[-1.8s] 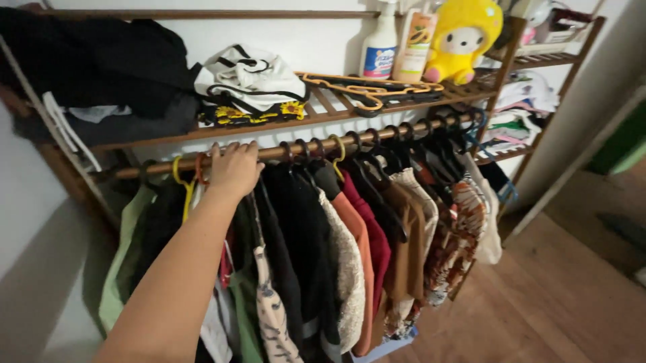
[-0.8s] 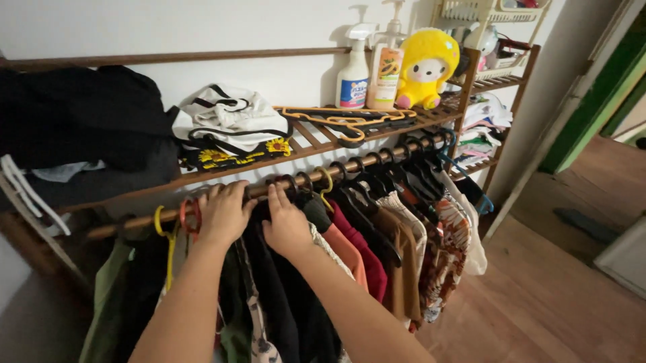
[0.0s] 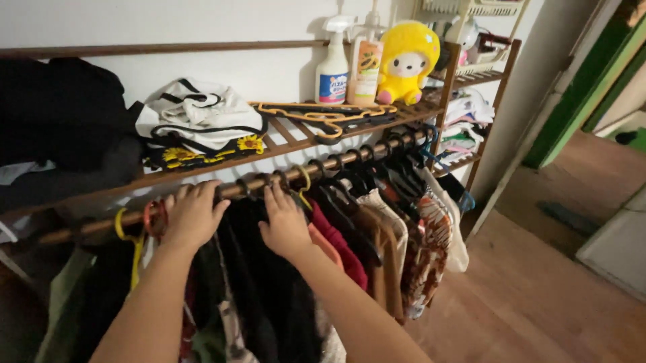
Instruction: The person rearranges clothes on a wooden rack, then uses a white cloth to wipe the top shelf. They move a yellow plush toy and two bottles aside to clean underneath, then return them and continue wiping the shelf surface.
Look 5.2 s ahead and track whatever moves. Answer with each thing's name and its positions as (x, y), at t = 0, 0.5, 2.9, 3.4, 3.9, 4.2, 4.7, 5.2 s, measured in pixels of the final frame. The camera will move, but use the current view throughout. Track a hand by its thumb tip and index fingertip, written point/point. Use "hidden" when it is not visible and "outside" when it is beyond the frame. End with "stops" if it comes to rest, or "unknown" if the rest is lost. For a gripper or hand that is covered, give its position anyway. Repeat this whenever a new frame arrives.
bunch of black and orange hangers: (325, 116) (325, 116) (325, 116) (347, 127) (406, 129) (457, 146) (530, 170) (536, 186)
right hand: (260, 226)/(267, 187) (265, 229)/(267, 189) (339, 157)/(337, 127) (349, 147)/(349, 127) (427, 147)/(423, 138) (455, 177)/(453, 163) (528, 211)/(532, 211) (547, 234)/(544, 222)

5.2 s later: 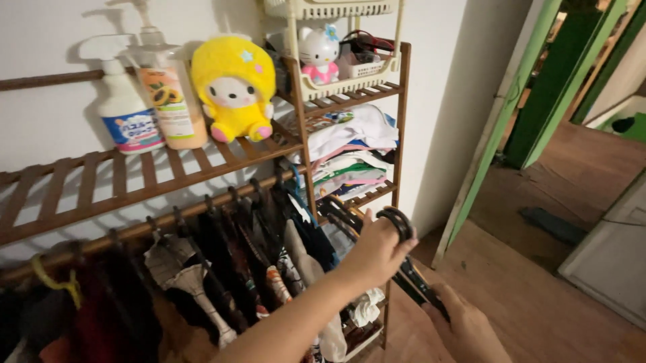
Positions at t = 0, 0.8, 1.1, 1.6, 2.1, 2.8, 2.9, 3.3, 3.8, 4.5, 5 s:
bunch of black and orange hangers: (389, 252) (371, 241) (365, 237) (363, 231) (366, 232) (347, 221) (341, 219) (321, 207) (304, 194) (302, 201) (303, 199)
left hand: (416, 242)/(412, 247) (335, 229)/(336, 220) (299, 187)/(293, 168) (299, 183)/(291, 161) (298, 182)/(290, 165) (293, 184)/(285, 172) (291, 185)/(283, 173) (287, 188)/(279, 169) (284, 188)/(276, 173) (284, 188)/(276, 173) (288, 190)/(282, 162)
right hand: (428, 308)/(429, 289) (411, 287)/(407, 260) (407, 281)/(399, 249) (410, 275)/(400, 242) (414, 277)/(408, 242) (386, 265)/(381, 233) (379, 261)/(376, 231) (353, 242)/(345, 211) (327, 225)/(324, 199) (339, 238)/(317, 206) (337, 238)/(324, 206)

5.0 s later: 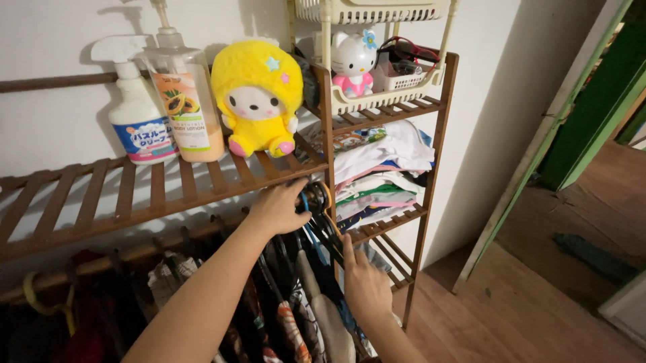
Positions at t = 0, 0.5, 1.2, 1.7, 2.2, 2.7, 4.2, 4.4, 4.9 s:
bunch of black and orange hangers: (327, 224) (330, 232) (330, 231) (342, 251) stops
left hand: (312, 216)/(307, 182) (320, 221)/(317, 177) (313, 212)/(302, 187) (310, 206)/(298, 193) (315, 207)/(309, 188) (318, 201)/(309, 183) (282, 221)/(272, 198) (280, 226)/(269, 199) (262, 233)/(253, 205)
right hand: (362, 272)/(350, 235) (353, 268)/(346, 237) (339, 265)/(345, 234) (342, 329)/(340, 317) unknown

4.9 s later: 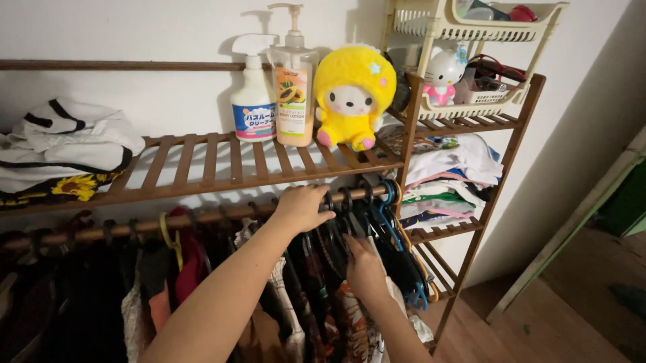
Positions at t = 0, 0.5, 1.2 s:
left hand: (335, 215)/(327, 190) (324, 223)/(321, 179) (306, 223)/(301, 186)
right hand: (355, 254)/(345, 233) (342, 262)/(333, 231) (339, 261)/(332, 231)

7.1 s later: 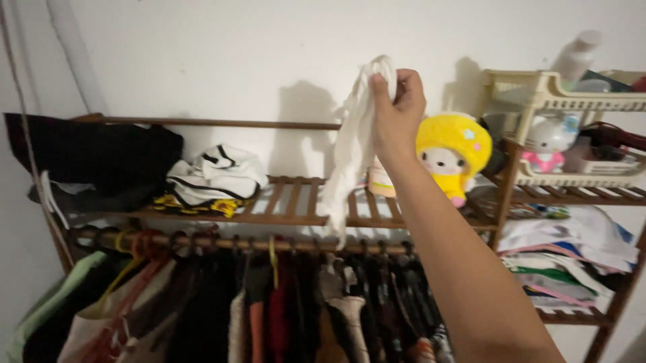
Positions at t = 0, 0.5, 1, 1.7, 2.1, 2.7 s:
white cleaning cloth: (353, 141) (311, 207) (318, 206) (332, 208) (340, 200) (448, 211)
yellow plush toy: (449, 156) (449, 156) (449, 156) (444, 158) (471, 139) (625, 206)
right hand: (381, 76)/(389, 79) (327, 178)/(331, 167) (447, 175)/(480, 170) (433, 177)/(453, 165) (450, 164)/(477, 147) (573, 229)/(617, 215)

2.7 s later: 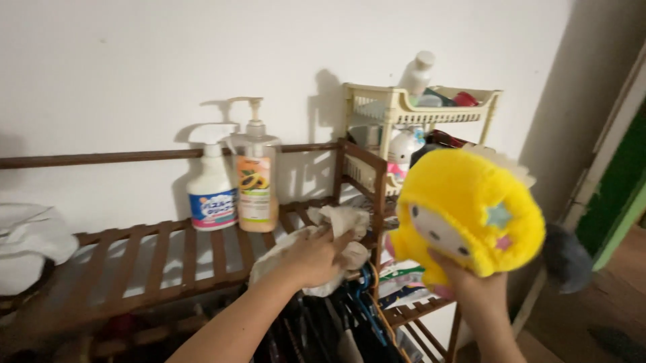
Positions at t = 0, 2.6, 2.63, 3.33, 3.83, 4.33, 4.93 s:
white cleaning cloth: (323, 247) (330, 228) (329, 228) (327, 234) (320, 205) (320, 207) (318, 253)
yellow plush toy: (464, 222) (477, 280) (476, 279) (452, 276) (440, 279) (441, 256) (407, 195)
left hand: (346, 259)/(355, 231) (350, 225)/(354, 214) (350, 227)/(355, 216) (348, 236)/(362, 232) (309, 214)/(313, 202) (302, 214)/(318, 202) (319, 251)/(338, 240)
right hand: (432, 252)/(459, 229) (437, 318)/(460, 282) (438, 312)/(471, 278) (423, 292)/(453, 275) (417, 299)/(455, 268) (415, 278)/(439, 255) (379, 228)/(401, 205)

